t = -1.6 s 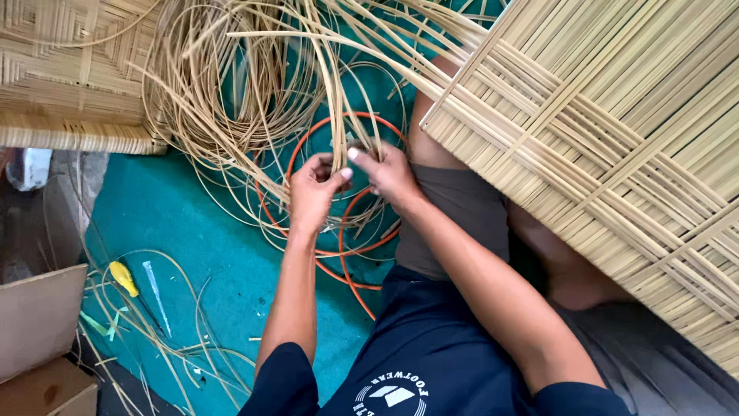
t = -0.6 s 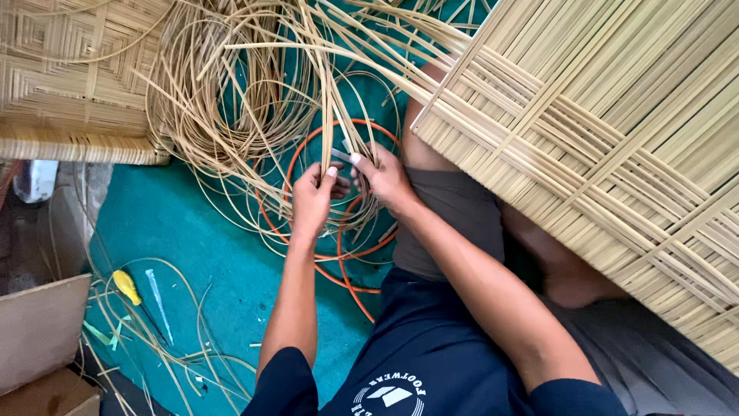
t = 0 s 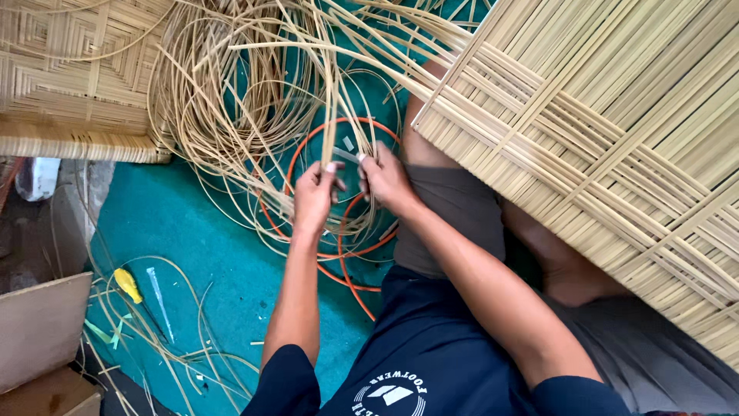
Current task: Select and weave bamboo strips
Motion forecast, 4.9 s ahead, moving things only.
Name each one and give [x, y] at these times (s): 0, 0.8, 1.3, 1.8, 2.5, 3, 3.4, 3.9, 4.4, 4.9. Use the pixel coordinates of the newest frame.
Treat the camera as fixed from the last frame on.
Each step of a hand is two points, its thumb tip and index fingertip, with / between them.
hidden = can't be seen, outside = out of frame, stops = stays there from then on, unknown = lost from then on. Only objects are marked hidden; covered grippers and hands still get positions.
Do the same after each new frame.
bundle of thin bamboo strips: [337, 127] [615, 206] [662, 162] [581, 126] [532, 66] [531, 52] [544, 60] [523, 68] [511, 71] [541, 63]
left hand: [338, 167]/[344, 172] [312, 144]/[308, 145] [570, 201]/[573, 192] outside [508, 11]/outside [529, 67]/[554, 61] [518, 121]/[534, 110] [509, 115]/[520, 115] [499, 119]/[498, 125] [496, 113]/[506, 134]
right hand: [357, 159]/[356, 160] outside outside [541, 161]/[522, 177] [573, 165]/[544, 135] [642, 98]/[622, 56] [525, 86]/[530, 77] [536, 84]/[537, 83] [531, 89]/[539, 85] [514, 93]/[523, 79]

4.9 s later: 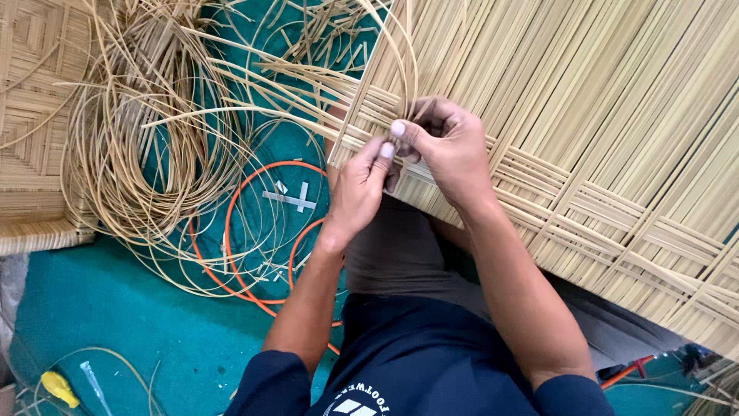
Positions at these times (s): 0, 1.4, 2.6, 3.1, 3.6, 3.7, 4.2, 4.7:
bundle of thin bamboo strips: [409, 98] [365, 6] outside [393, 25] [414, 38] [417, 39] [468, 62] [471, 45]
left hand: [385, 143]/[400, 158] [370, 27]/[371, 31] [373, 26]/[372, 15] [380, 27]/[391, 25] [381, 46]/[397, 55] [375, 47]/[385, 58] [343, 38]/[354, 27] [445, 73]/[448, 64]
right hand: [395, 124]/[400, 112] [401, 46]/[383, 45] [399, 9]/outside [408, 11]/[400, 6] [408, 20]/outside [419, 25]/outside [484, 39]/[493, 32] [485, 56]/[479, 50]

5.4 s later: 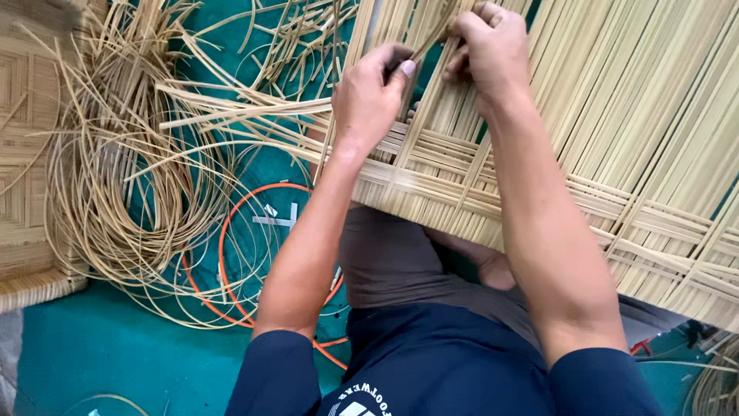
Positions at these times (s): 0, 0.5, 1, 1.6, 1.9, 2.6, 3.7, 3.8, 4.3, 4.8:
bundle of thin bamboo strips: [425, 46] [425, 40] [421, 42] [464, 92] [499, 108] [503, 82] [589, 143] [601, 138] [600, 118] [592, 107]
left hand: [411, 65]/[413, 62] [408, 64]/[408, 49] [407, 60]/[409, 36] [403, 97]/[412, 90] [444, 106]/[461, 90] [488, 103]/[488, 98] [499, 132]/[521, 120] [537, 138]/[567, 114] [574, 141]/[567, 139] [577, 128]/[566, 127]
right hand: [451, 29]/[448, 31] [438, 43]/[444, 39] [445, 29]/[455, 40] [491, 54]/[535, 1] [517, 84]/[529, 73] [527, 75]/[514, 63] [634, 97]/[642, 88] [638, 96]/[647, 86] [642, 109]/[626, 100] [609, 90]/[601, 87]

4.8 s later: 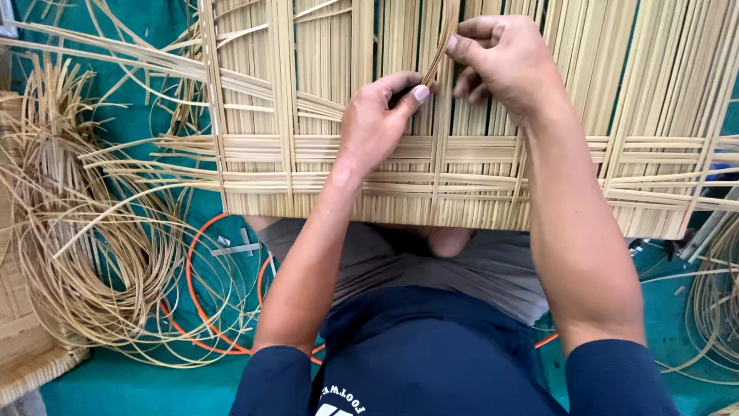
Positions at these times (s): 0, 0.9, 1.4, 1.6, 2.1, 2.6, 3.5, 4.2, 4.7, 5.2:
bundle of thin bamboo strips: [436, 64] [442, 74] [513, 100] [544, 44] [564, 36] [528, 43] [539, 27] [669, 74] [636, 66] [628, 63]
left hand: [424, 89]/[424, 89] [404, 110]/[435, 100] [436, 115]/[443, 115] [530, 48]/[523, 54] outside [521, 96]/[519, 90] [521, 103]/[526, 85] [616, 109]/[602, 109] [618, 101]/[609, 99] [619, 95]/[608, 89]
right hand: [441, 43]/[444, 40] [442, 44]/[449, 53] [551, 54]/[573, 17] [548, 63]/[574, 42] [544, 59]/[557, 30] [577, 61]/[565, 59] [559, 55]/[558, 37] [694, 63]/[692, 37] [641, 79]/[631, 71] [647, 63]/[644, 69]

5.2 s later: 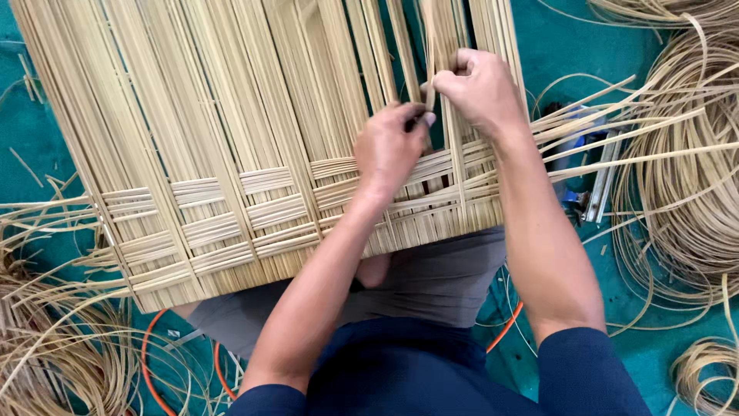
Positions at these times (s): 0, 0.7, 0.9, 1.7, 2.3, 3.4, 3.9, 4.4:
bundle of thin bamboo strips: [430, 87] [523, 95] [532, 76] [498, 74] [486, 65] [399, 150] [338, 165] [270, 180]
left hand: [433, 113]/[430, 109] [466, 111]/[474, 81] [506, 112]/[507, 109] [497, 91]/[492, 92] [488, 87]/[485, 87] [490, 126]/[492, 119] [342, 133]/[343, 116] [168, 217]/[130, 190]
right hand: [440, 84]/[442, 89] [547, 59]/[543, 53] [545, 65]/[531, 52] [513, 87]/[518, 56] [507, 82]/[540, 52] [546, 84]/[543, 73] unknown

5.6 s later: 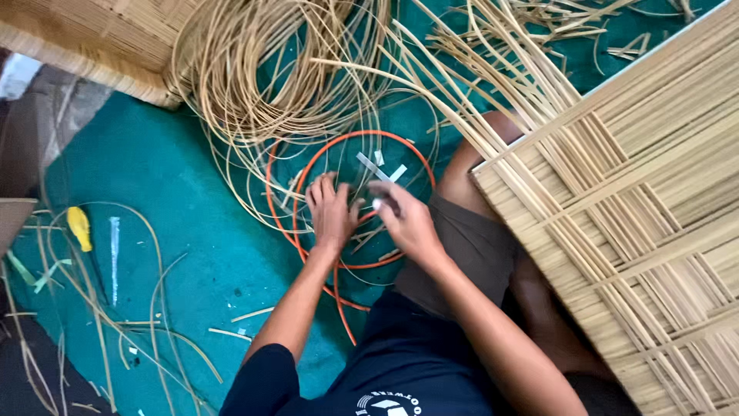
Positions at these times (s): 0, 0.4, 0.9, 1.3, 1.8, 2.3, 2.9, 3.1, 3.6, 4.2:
bundle of thin bamboo strips: [372, 127] [396, 146] [391, 149] [405, 146] [400, 142] [400, 142] outside outside outside outside
left hand: [365, 204]/[344, 183] [379, 193]/[385, 184] [374, 184]/[378, 190] [372, 181]/[374, 206] [304, 129]/[303, 122] [388, 199]/[388, 209] [552, 270]/[545, 286] outside outside outside
right hand: [378, 209]/[368, 192] [380, 173]/[378, 165] [381, 172]/[384, 167] [381, 172]/[382, 169] [386, 169]/[382, 172] [390, 169]/[385, 169] outside [686, 281]/[684, 247] [661, 325]/[624, 311] outside

